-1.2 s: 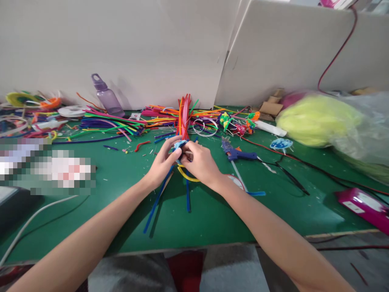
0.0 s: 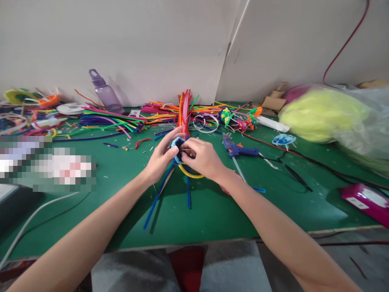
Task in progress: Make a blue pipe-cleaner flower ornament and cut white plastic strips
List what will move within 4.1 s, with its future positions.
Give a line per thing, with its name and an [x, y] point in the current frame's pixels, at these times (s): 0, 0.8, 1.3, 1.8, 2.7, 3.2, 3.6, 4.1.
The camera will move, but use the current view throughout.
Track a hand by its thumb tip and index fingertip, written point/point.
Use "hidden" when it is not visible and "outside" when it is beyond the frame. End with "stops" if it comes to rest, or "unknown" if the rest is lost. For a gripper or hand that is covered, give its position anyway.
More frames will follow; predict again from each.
left hand: [176, 147]/[182, 129] [167, 134]/[187, 148] [187, 156]/[184, 129] [177, 143]/[187, 147] [180, 145]/[188, 136] [180, 146]/[188, 139] [180, 148]/[188, 135] [173, 138]/[192, 150]

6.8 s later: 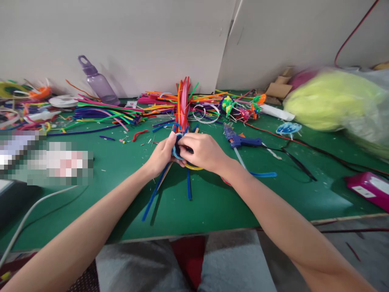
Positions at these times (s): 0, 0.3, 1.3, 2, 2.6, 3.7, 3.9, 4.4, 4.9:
blue pipe-cleaner flower ornament: [177, 146] [178, 146] [177, 146] [178, 146] [176, 146] [175, 148] [175, 148] [180, 134] [179, 138]
left hand: [175, 129]/[187, 146] [177, 130]/[187, 146] [173, 130]/[181, 143] [176, 134]/[186, 141] [167, 126]/[186, 145] [169, 124]/[188, 152] [166, 123]/[186, 154] [184, 149]/[179, 113] [175, 134]/[184, 138]
right hand: [181, 147]/[179, 151] [182, 148]/[180, 152] [181, 146]/[176, 144] [179, 147]/[180, 148] [180, 146]/[173, 143] [182, 149]/[174, 147] [182, 150]/[179, 150] [185, 138]/[184, 139] [182, 141]/[182, 137]

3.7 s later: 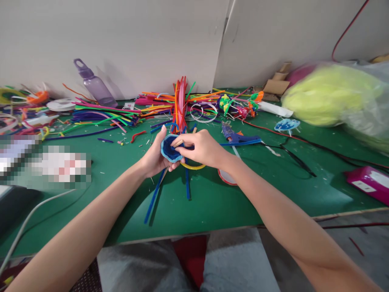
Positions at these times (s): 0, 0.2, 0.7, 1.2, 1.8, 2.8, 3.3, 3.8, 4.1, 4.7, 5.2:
blue pipe-cleaner flower ornament: [172, 148] [173, 149] [177, 135] [175, 139] [173, 143] [174, 137] [174, 137] [175, 139] [175, 141] [176, 139] [177, 142]
left hand: [165, 125]/[186, 152] [163, 124]/[183, 155] [181, 149]/[175, 114] [171, 135]/[181, 138] [165, 124]/[183, 148] [169, 128]/[181, 130] [167, 127]/[181, 127] [171, 131]/[183, 129] [168, 127]/[181, 136] [166, 126]/[184, 128] [173, 133]/[184, 135]
right hand: [179, 149]/[172, 148] [180, 150]/[176, 151] [182, 138]/[181, 139] [179, 141]/[179, 138] [178, 144]/[179, 145] [181, 142]/[176, 136] [180, 140]/[184, 140] [181, 143]/[185, 143] [182, 144]/[178, 139] [182, 141]/[181, 141] [181, 142]/[181, 143]

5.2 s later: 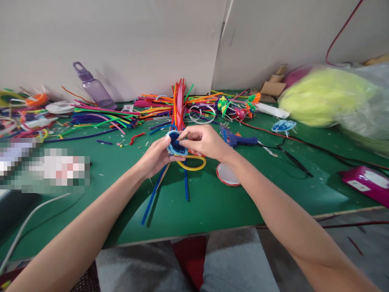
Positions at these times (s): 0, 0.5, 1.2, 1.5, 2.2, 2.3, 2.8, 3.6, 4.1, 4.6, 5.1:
left hand: [172, 135]/[183, 137] [163, 126]/[183, 153] [169, 131]/[182, 132] [165, 127]/[182, 143] [161, 126]/[186, 141] [169, 135]/[182, 128] [167, 130]/[185, 140] [181, 145]/[177, 121] [166, 127]/[185, 151] [176, 139]/[180, 126] [168, 127]/[184, 144]

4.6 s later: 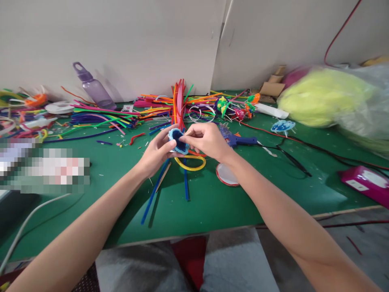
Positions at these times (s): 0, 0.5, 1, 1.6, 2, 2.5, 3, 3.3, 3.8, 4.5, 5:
blue pipe-cleaner flower ornament: [178, 142] [173, 147] [173, 145] [173, 147] [173, 149] [172, 150] [171, 145] [174, 143] [172, 150] [174, 143] [172, 150]
left hand: [176, 139]/[180, 126] [167, 128]/[184, 144] [166, 128]/[183, 137] [165, 126]/[183, 142] [164, 127]/[181, 147] [165, 125]/[180, 153] [159, 124]/[186, 141] [167, 130]/[184, 135] [162, 127]/[187, 153] [167, 129]/[181, 137] [167, 129]/[189, 157]
right hand: [176, 139]/[186, 143] [178, 146]/[177, 144] [178, 146]/[181, 144] [179, 148]/[180, 143] [179, 149]/[178, 146] [178, 149]/[176, 148] [179, 144]/[179, 145] [179, 142]/[181, 144] [179, 146]/[178, 147] [180, 142]/[179, 142] [178, 148]/[178, 148]

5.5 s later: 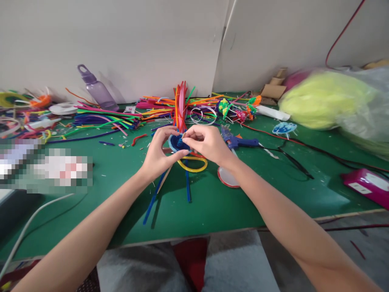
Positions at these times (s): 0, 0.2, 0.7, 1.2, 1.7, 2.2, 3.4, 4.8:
blue pipe-cleaner flower ornament: [179, 144] [180, 144] [178, 142] [180, 140] [177, 142] [178, 148] [172, 149] [178, 144]
left hand: [188, 153]/[179, 136] [189, 156]/[178, 135] [171, 132]/[182, 135] [170, 135]/[177, 124] [170, 131]/[184, 139] [165, 128]/[188, 140] [165, 129]/[184, 149] [172, 131]/[187, 140]

